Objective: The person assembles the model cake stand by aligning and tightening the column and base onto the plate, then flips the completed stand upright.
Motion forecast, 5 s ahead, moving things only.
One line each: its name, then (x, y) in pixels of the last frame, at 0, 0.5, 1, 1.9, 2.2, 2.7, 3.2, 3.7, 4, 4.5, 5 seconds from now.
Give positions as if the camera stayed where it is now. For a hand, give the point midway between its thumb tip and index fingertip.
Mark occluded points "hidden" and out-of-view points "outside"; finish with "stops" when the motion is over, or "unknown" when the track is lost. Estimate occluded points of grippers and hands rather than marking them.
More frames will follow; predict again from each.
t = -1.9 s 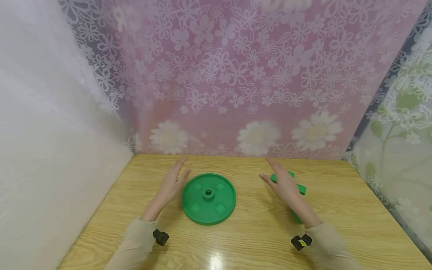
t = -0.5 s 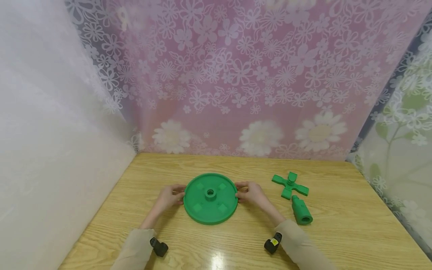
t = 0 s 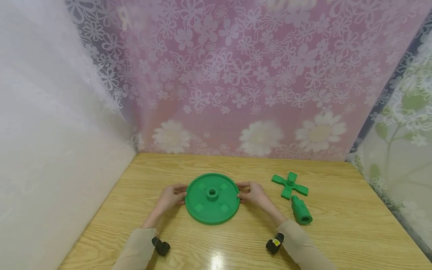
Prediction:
green round plate: (213, 199) (219, 199) (225, 199) (238, 202) (241, 203) stops
left hand: (193, 190) (199, 190) (205, 190) (217, 192) (220, 193) (221, 187) (225, 194) (225, 196) unknown
right hand: (241, 190) (247, 191) (254, 192) (267, 194) (269, 195) (271, 195) (272, 190) (282, 181) (291, 183) (300, 198) (303, 207)

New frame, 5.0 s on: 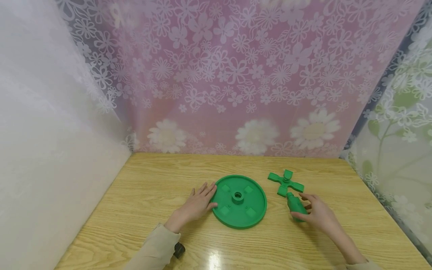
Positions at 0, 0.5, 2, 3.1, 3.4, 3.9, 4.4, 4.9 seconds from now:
green cylindrical column: (296, 206) (297, 206) (273, 186) (247, 188) (244, 188) (239, 189) stops
right hand: (299, 204) (301, 207) (280, 184) (252, 183) (246, 183) (240, 183) stops

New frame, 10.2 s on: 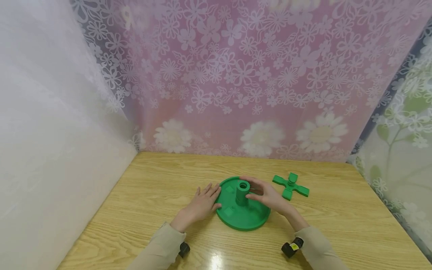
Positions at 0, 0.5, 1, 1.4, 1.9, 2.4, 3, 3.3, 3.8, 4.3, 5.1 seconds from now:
right hand: (247, 186) (245, 187) (248, 186) (246, 187) (248, 187) (248, 187) (247, 186) (248, 186) (264, 185) (291, 181) (306, 187)

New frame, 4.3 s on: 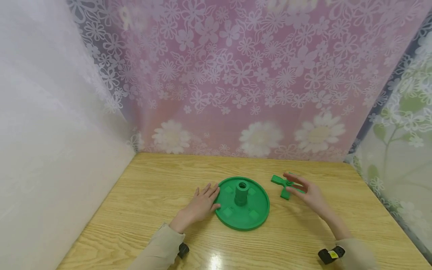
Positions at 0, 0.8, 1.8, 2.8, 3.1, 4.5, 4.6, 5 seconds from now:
green cross-shaped base: (289, 185) (289, 185) (289, 185) (290, 187) (289, 184) (268, 173) (266, 172) (253, 172)
right hand: (290, 181) (304, 186) (302, 188) (304, 187) (303, 183) (285, 170) (283, 170) (270, 172)

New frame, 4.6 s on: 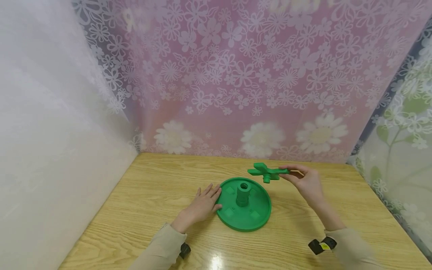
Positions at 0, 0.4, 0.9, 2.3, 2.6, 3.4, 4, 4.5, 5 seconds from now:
green cross-shaped base: (267, 173) (255, 173) (245, 178) (244, 182) stops
right hand: (284, 171) (272, 173) (262, 179) (261, 194) (260, 196) (260, 197) (262, 196) (262, 174) (257, 174)

